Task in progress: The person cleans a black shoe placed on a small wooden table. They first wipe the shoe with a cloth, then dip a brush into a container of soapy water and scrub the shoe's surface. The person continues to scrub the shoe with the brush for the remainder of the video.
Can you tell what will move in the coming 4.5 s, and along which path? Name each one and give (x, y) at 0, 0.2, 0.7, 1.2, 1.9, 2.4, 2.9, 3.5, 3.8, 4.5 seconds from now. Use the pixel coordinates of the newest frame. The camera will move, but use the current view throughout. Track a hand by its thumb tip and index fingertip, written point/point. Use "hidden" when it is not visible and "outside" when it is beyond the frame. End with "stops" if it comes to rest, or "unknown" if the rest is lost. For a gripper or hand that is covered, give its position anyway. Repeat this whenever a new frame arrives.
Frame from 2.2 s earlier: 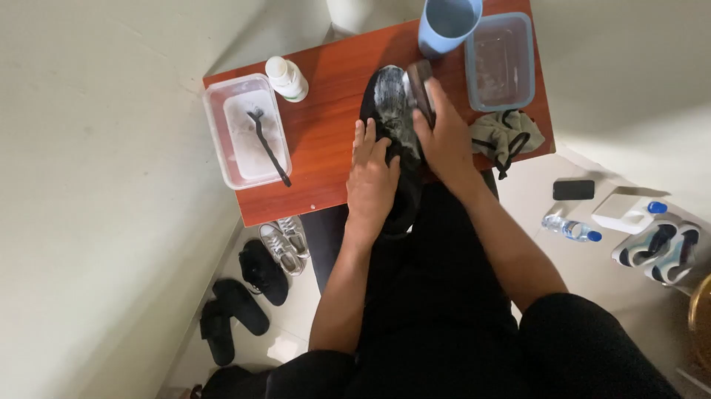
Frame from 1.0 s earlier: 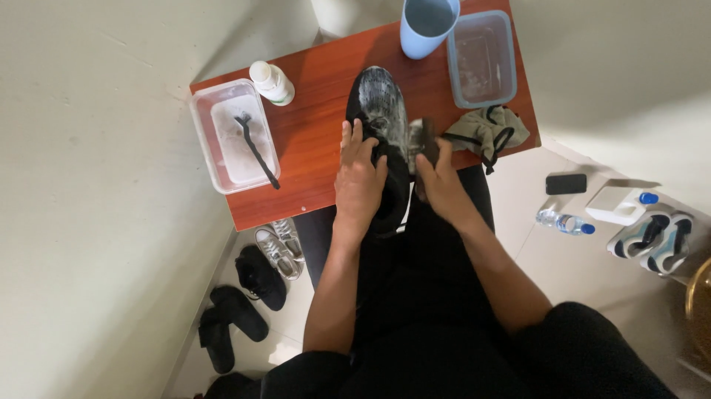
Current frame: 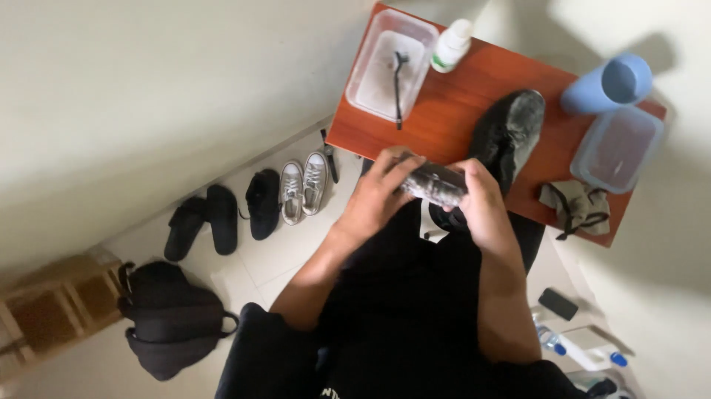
wooden scrub brush: (434, 185) (386, 171) (368, 147) (373, 140) stops
grey cloth with black trim: (577, 207) (577, 207) (577, 207) (577, 207) (568, 195) (571, 216) (577, 223) (496, 146) (495, 143) (507, 154)
left hand: (421, 192)/(426, 157) (371, 183)/(371, 148) (355, 157)/(352, 130) (378, 163)/(353, 127) (539, 224)/(551, 201) (575, 216)/(593, 207) (610, 229)/(573, 221) (531, 88)/(511, 93) (502, 84)/(485, 86) (501, 117)/(514, 97)
right hand: (467, 165)/(443, 172) (399, 191)/(409, 157) (383, 160)/(394, 140) (408, 185)/(423, 153) (553, 212)/(587, 195) (618, 215)/(620, 211) (632, 230)/(672, 200) (577, 132)/(594, 129) (558, 134)/(564, 124) (494, 143)/(506, 115)

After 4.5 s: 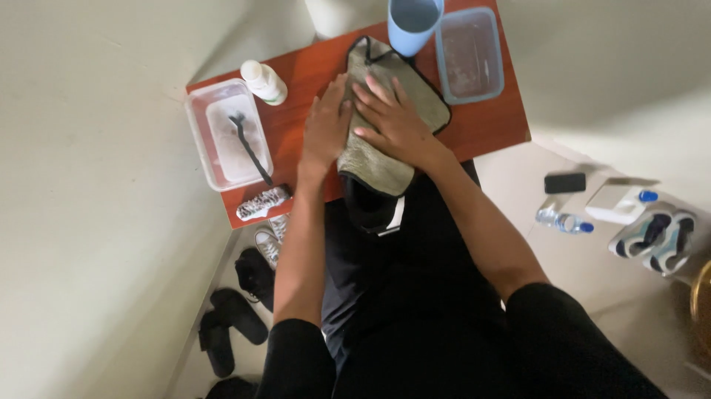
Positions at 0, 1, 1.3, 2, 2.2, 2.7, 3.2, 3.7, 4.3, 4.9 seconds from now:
black shoe: (372, 203) (372, 203) (372, 203) (372, 203) (372, 203) (372, 203) (374, 131) stops
grey cloth with black trim: (387, 116) (381, 112) (382, 110) (385, 114) (383, 109) (472, 107) (417, 117) (439, 117) (433, 117) (429, 125)
left hand: (347, 102)/(346, 75) (344, 102)/(346, 74) (342, 99)/(345, 73) (378, 179)/(363, 140) (362, 156)/(362, 139) (454, 152)/(458, 126) (388, 173)/(370, 145) (383, 167)/(373, 144) stops
right hand: (352, 132)/(349, 97) (348, 120)/(356, 75) (379, 149)/(373, 117) (414, 137)/(409, 133) (421, 101)/(422, 95) (495, 71)/(485, 81) (385, 74)/(370, 47) (383, 101)/(359, 107) (397, 75)/(375, 67) (414, 102)/(415, 85)

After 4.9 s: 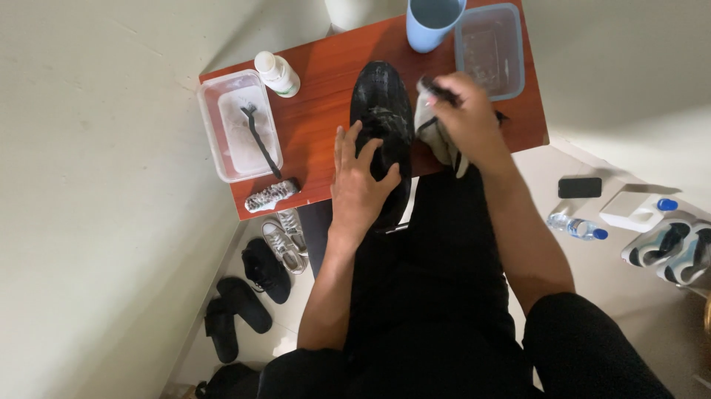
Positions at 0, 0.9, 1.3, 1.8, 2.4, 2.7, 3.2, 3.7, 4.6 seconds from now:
grey cloth with black trim: (442, 127) (474, 97) (448, 124) (426, 107) (447, 101) (442, 97) (448, 125) (437, 128) (449, 119)
left hand: (396, 168)/(380, 143) (414, 135)/(432, 131) (433, 138)/(446, 141) (414, 190)/(387, 149) (410, 193)/(387, 153) (408, 189)/(395, 152) (407, 189)/(391, 153) (384, 194)/(379, 156) (387, 191)/(379, 159)
right hand: (428, 103)/(430, 86) (519, 75)/(511, 74) (433, 148)/(439, 121) (421, 74)/(420, 70) (398, 115)/(395, 121) (461, 74)/(462, 57) (423, 148)/(409, 147) (416, 130)/(419, 121) (391, 122)/(376, 117)

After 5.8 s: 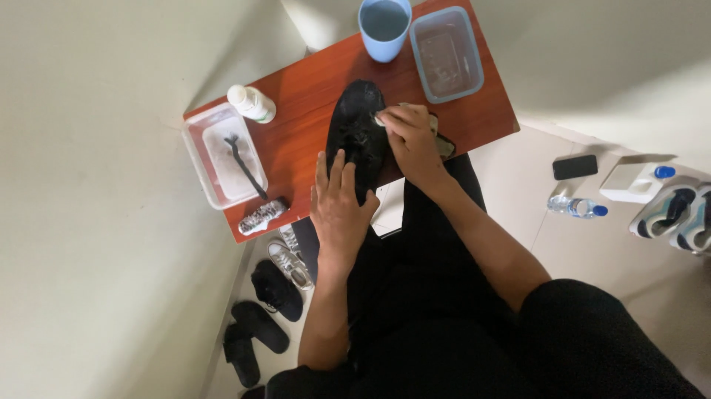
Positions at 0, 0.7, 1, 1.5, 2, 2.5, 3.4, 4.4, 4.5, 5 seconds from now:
grey cloth with black trim: (433, 135) (415, 138) (424, 121) (416, 150) (404, 141) (414, 138) (381, 140) (401, 160) (408, 150) (418, 145)
left hand: (367, 194)/(353, 167) (377, 181)/(358, 160) (406, 166)/(391, 140) (394, 159)/(393, 146) (369, 162)/(353, 143) (370, 191)/(341, 161) (373, 190)/(342, 163) (373, 191)/(344, 161) (375, 195)/(347, 162) (416, 179)/(420, 178)
right hand: (389, 121)/(375, 115) (440, 97)/(434, 89) (455, 90)/(444, 83) (408, 150)/(411, 115) (409, 126)/(409, 112) (361, 133)/(366, 136) (370, 139)/(365, 125) (392, 142)/(405, 134) (419, 121)/(427, 124) (443, 161)/(439, 150)

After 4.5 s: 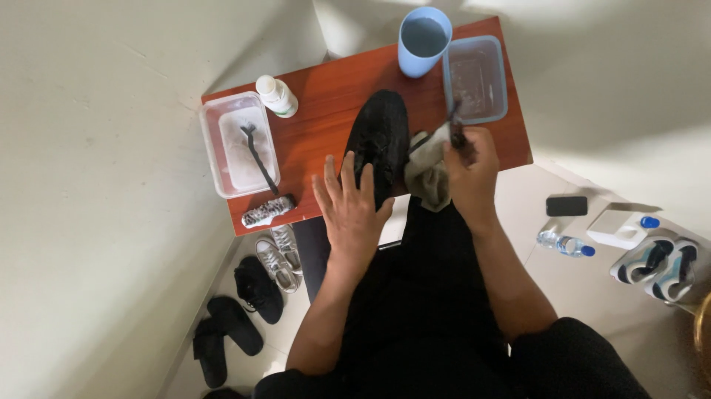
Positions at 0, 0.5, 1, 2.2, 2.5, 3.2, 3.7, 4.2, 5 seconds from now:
black shoe: (373, 155) (369, 164) (369, 164) (368, 162) (364, 161) (364, 161) (387, 169) (398, 161) (389, 147)
grey cloth with black trim: (430, 164) (434, 161) (476, 145) (481, 154) stops
left hand: (389, 204)/(368, 166) (428, 194)/(434, 194) (490, 182)/(486, 167) (343, 197)/(335, 182) (337, 192)/(336, 179) (341, 190)/(333, 182) (363, 192)/(352, 182) (366, 188)/(330, 147) (365, 176)/(334, 143)
right hand: (445, 138)/(453, 142) (455, 180)/(452, 170) (482, 176)/(488, 153) (360, 203)/(365, 184) (372, 180)/(368, 173) (352, 222)/(367, 200) (423, 232)/(431, 211) (446, 125)/(451, 135) (399, 130)/(411, 101)

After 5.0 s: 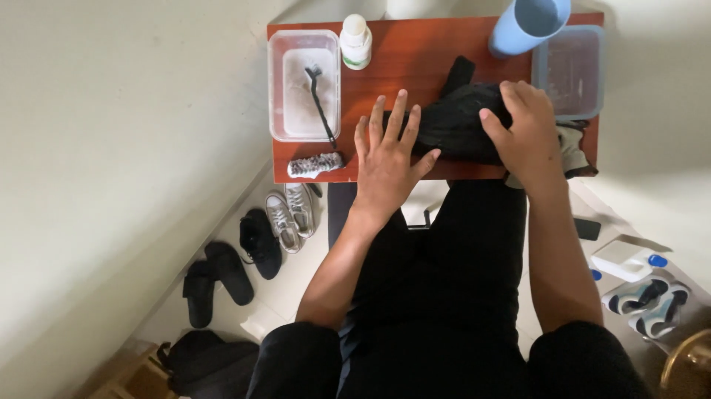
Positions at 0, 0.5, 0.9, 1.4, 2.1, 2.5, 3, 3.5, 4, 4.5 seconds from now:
black shoe: (467, 126) (453, 135) stops
wooden scrub brush: (315, 165) (315, 165) (314, 165) (322, 187) (299, 94) (291, 94) (291, 90) (291, 84) (297, 83) (306, 78)
left hand: (439, 150)/(418, 108) (364, 211)/(348, 174) (313, 190)/(301, 156) (319, 211)/(306, 182) (307, 134)/(267, 110) (302, 131)/(265, 110) (299, 132)/(269, 111) (300, 131)/(270, 109) (273, 108)/(264, 91) (301, 90)/(294, 87)
right hand: (482, 110)/(500, 82) (418, 177)/(412, 151) (344, 184)/(330, 158) (347, 194)/(340, 160) (284, 85)/(289, 70) (264, 83)/(280, 87) (275, 77)/(277, 80) (277, 84)/(270, 42) (298, 96)/(281, 64) (306, 93)/(290, 61)

